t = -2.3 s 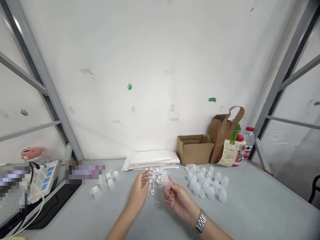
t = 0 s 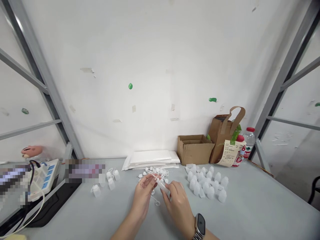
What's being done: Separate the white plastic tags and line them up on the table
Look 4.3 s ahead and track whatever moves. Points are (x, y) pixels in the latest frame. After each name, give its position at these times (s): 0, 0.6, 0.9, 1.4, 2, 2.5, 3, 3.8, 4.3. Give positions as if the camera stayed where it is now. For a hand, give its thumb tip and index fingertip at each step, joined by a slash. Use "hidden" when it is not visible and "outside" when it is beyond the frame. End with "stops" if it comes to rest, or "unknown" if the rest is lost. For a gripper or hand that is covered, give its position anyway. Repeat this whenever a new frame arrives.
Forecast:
small translucent plastic bottle: (162, 185) (160, 185) (160, 186) (158, 185) (163, 183) (166, 179) (160, 182) stops
left hand: (156, 178)/(155, 177) (156, 177)/(154, 176) (155, 177)/(153, 175) (154, 176)/(152, 175) (161, 185)/(160, 182) (161, 183)/(159, 185) (146, 172)/(146, 167) (150, 173)/(151, 169) (150, 173)/(151, 170)
right hand: (165, 190)/(163, 191) (163, 182)/(160, 190) (163, 182)/(159, 194) (159, 189)/(161, 190) (166, 179)/(162, 191) (170, 176)/(168, 186) (166, 182)/(165, 188) stops

